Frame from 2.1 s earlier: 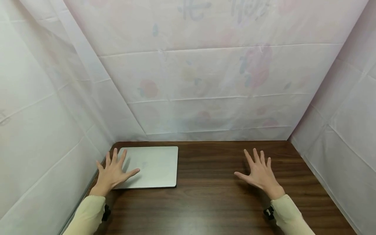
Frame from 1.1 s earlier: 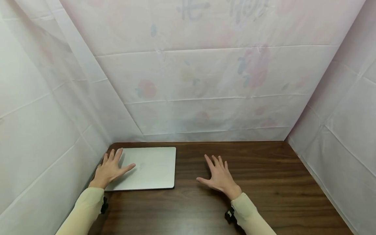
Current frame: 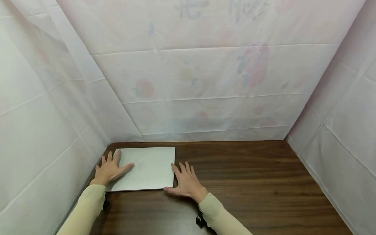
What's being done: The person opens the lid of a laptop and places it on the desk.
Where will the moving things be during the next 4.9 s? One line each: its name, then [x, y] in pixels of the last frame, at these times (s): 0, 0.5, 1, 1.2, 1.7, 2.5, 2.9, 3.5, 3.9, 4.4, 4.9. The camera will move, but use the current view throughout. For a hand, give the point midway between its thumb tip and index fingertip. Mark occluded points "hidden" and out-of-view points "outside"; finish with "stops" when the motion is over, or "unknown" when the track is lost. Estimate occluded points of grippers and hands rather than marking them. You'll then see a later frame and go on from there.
silver laptop: [143, 168] [143, 169] [143, 169] [143, 169] [144, 169] [147, 169] [149, 170] [153, 171] [155, 171] [157, 172] [160, 172]

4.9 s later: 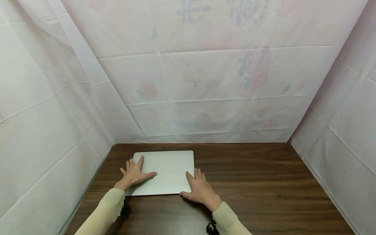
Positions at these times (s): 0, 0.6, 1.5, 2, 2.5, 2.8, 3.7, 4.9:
silver laptop: [163, 172] [166, 173] [172, 173] [172, 173] [172, 173] [172, 173] [179, 173] [189, 174]
left hand: [143, 165] [147, 165] [152, 166] [151, 168] [150, 170] [152, 170] [159, 170] unknown
right hand: [178, 184] [182, 184] [188, 184] [183, 184] [183, 185] unknown

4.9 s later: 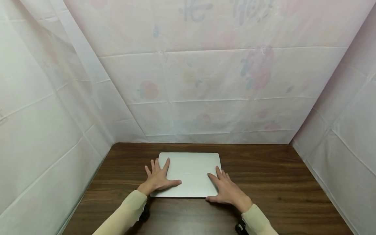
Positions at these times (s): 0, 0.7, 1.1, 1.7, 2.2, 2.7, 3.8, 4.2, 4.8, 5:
silver laptop: [189, 174] [194, 175] [196, 176] [200, 176] [202, 175] [204, 174] stops
right hand: [202, 187] [208, 188] [211, 188] [214, 189] [217, 188] [219, 187] [220, 186] [220, 186] [220, 185] [217, 182]

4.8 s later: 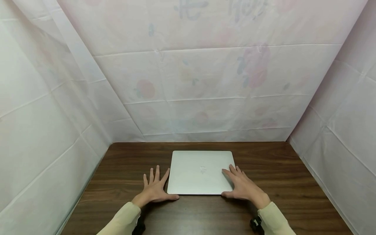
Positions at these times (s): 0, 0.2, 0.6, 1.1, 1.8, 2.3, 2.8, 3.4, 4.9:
right hand: [218, 183] [215, 180] [206, 180] [198, 185] [198, 188] stops

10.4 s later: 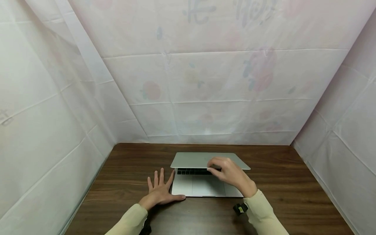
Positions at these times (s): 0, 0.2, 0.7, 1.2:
right hand: [202, 170] [202, 169] [203, 164] [203, 159]

